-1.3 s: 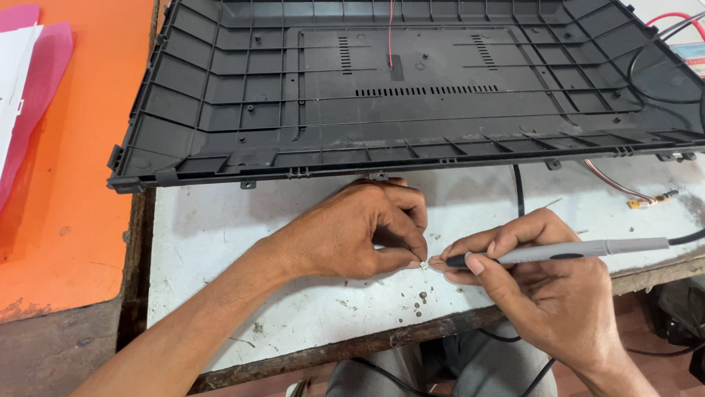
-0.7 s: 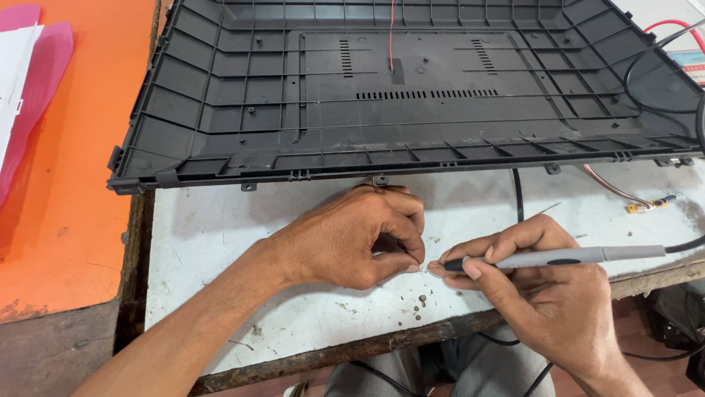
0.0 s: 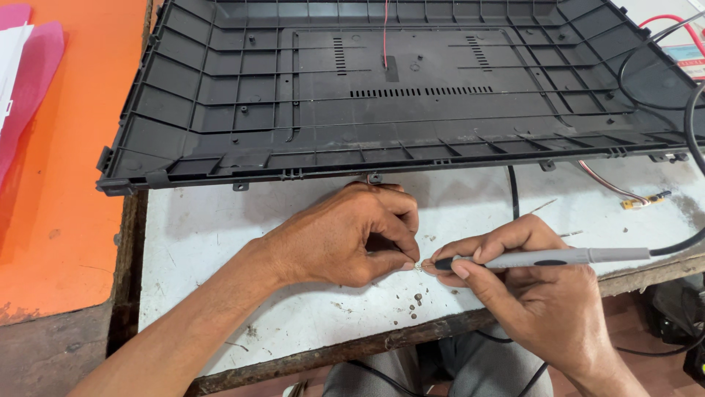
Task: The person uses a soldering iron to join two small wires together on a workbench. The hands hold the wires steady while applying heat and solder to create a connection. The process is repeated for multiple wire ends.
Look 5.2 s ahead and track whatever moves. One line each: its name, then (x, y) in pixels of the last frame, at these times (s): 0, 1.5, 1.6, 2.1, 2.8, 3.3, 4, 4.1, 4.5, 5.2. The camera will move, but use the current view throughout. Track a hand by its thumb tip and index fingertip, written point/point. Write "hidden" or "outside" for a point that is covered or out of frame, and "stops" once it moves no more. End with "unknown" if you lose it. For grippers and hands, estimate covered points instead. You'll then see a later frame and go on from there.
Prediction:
grey pen-shaped soldering iron with black cord: (542, 258) (490, 361) (489, 361) (544, 291) (546, 292) (510, 291) (513, 303) (510, 304) (509, 306) (507, 311)
thin red and black wire with small white connector: (418, 266) (408, 266) (407, 266) (411, 267) (409, 266) (417, 257) (425, 253) stops
left hand: (406, 272)/(409, 269) (395, 271)/(388, 280) (394, 273)/(386, 279) (398, 271)/(397, 272) (379, 265)/(395, 269) (408, 271)/(411, 264) (401, 269)/(395, 262) (401, 267)/(394, 263) (409, 260)/(394, 260) (407, 259)/(396, 256)
right hand: (468, 262)/(485, 256) (433, 313)/(449, 303) (435, 310)/(452, 305) (460, 280)/(460, 262) (459, 258)/(462, 238) (430, 260)/(441, 230) (437, 255)/(456, 233) stops

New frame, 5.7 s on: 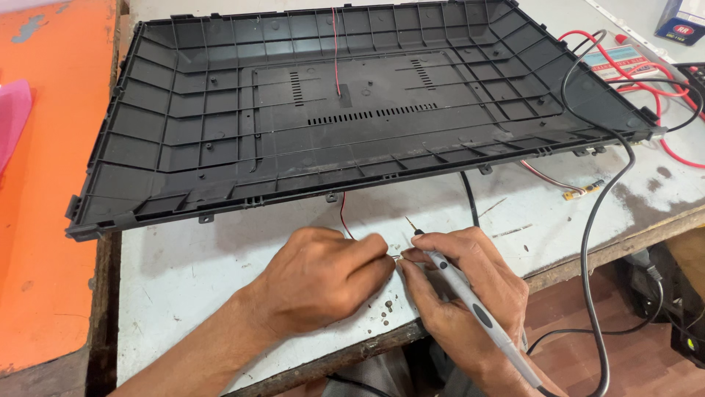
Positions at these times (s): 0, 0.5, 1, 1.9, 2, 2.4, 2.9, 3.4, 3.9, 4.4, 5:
grey pen-shaped soldering iron with black cord: (476, 307) (476, 305) (483, 303) (477, 304) (476, 305) (474, 307) (449, 302) (444, 319) (448, 314) (449, 318) (535, 271)
left hand: (385, 268)/(381, 263) (387, 264)/(379, 258) (382, 261)/(383, 248) (382, 260)/(386, 252) (382, 258)/(383, 254) (384, 265)/(373, 256) (386, 271)/(387, 262) (377, 265)/(381, 256) (382, 261)/(382, 253) (380, 253)/(384, 251) (378, 276)/(387, 275)
right hand: (404, 260)/(422, 237) (410, 258)/(427, 237) (413, 259)/(430, 237) (412, 261)/(424, 240) (410, 261)/(423, 242) (405, 262)/(418, 241) (397, 264)/(412, 243) (399, 267)/(403, 241) (396, 267)/(410, 236) (399, 270)/(403, 241) (449, 250)/(444, 230)

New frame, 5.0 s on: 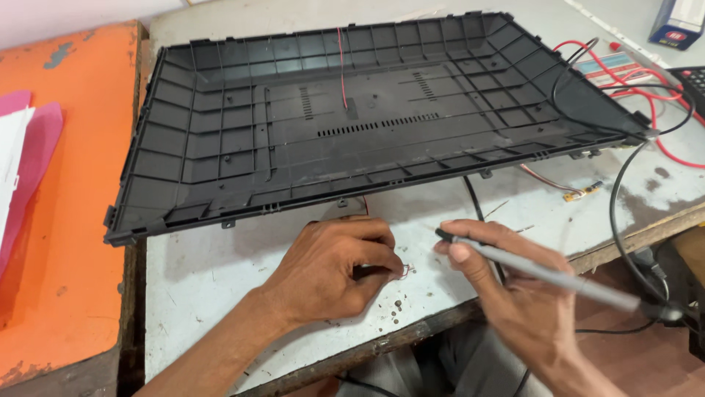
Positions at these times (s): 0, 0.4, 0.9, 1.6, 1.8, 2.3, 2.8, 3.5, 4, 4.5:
grey pen-shaped soldering iron with black cord: (540, 271) (538, 269) (526, 271) (528, 279) (526, 280) (522, 284) (524, 291) (522, 299) (523, 281) (522, 277)
thin red and black wire with small white connector: (405, 269) (409, 270) (405, 273) (407, 279) (406, 279) (405, 282) (405, 286) stops
left hand: (386, 280)/(395, 278) (392, 281)/(400, 281) (401, 289)/(396, 287) (398, 290)/(399, 288) (397, 292)/(402, 288) (395, 290)/(400, 287) (395, 293)/(399, 288) (391, 290)/(399, 288) (387, 299)/(389, 299) (389, 299)/(391, 299)
right hand: (455, 252)/(450, 234) (459, 273)/(449, 263) (450, 277)/(440, 270) (446, 284)/(437, 276) (445, 285)/(436, 277) (442, 288)/(432, 278) (439, 294)/(431, 283) (440, 301)/(432, 286) (440, 298)/(435, 283) (440, 295)/(433, 283)

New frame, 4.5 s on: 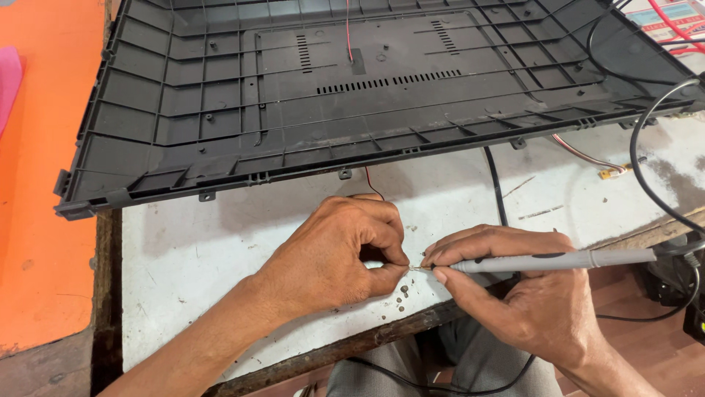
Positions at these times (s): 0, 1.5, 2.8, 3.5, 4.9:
grey pen-shaped soldering iron with black cord: (540, 262) (536, 267) (524, 256) (528, 245) (526, 241)
right hand: (447, 277)/(440, 264) (436, 279)/(434, 267) (422, 269)/(423, 260) (429, 269)/(429, 259) (429, 267)/(431, 257)

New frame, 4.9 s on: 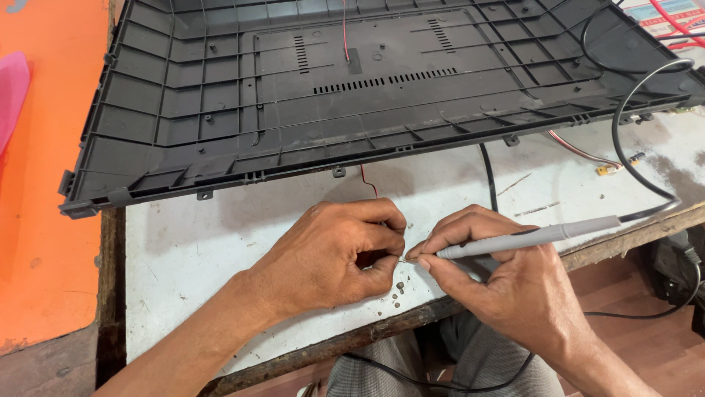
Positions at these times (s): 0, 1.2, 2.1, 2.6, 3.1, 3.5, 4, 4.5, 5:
grey pen-shaped soldering iron with black cord: (524, 238) (526, 230) (523, 236) (527, 270) (523, 298) (529, 264) (548, 261) (546, 260) (551, 264)
thin red and black wire with small white connector: (402, 259) (403, 257) (401, 256) (403, 257) (402, 256) (407, 255) (419, 237) (424, 244) (428, 240)
left hand: (389, 270)/(394, 267) (390, 266)/(397, 261) (388, 265)/(395, 262) (389, 266)/(397, 267) (392, 263)/(398, 262) (393, 263)/(395, 259) (410, 247)/(406, 243) (420, 257)/(414, 249) (418, 249)/(418, 244)
right hand: (427, 264)/(430, 255) (429, 260)/(437, 250) (427, 261)/(435, 250) (428, 272)/(427, 256) (432, 279)/(433, 265) (437, 269)/(437, 256) (449, 244)/(449, 215) (443, 246)/(452, 222) (447, 243)/(458, 222)

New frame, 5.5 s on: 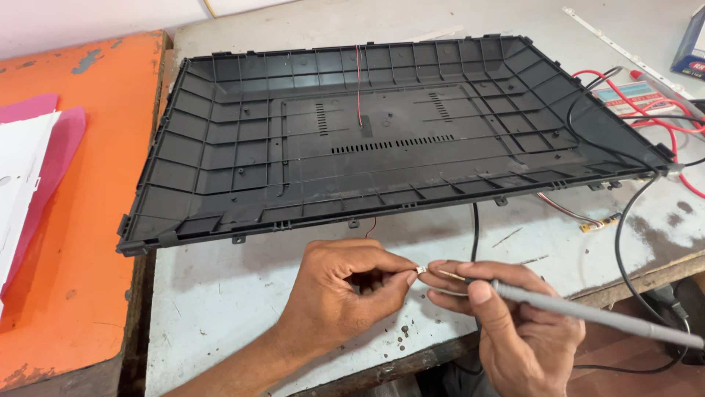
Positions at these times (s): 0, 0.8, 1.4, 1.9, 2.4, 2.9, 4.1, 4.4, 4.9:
grey pen-shaped soldering iron with black cord: (573, 310) (546, 332) (546, 329) (544, 297) (534, 277) (534, 274) (537, 285) (542, 284) (541, 274)
left hand: (409, 283)/(417, 279) (403, 286)/(408, 290) (406, 290)/(406, 295) stops
right hand: (480, 280)/(465, 264) (447, 294)/(443, 277) (445, 293)/(440, 277) (451, 286)/(438, 276) (454, 281)/(435, 274) (453, 279)/(437, 267) (451, 277)/(438, 264) (452, 275)/(438, 269) (451, 271)/(433, 270)

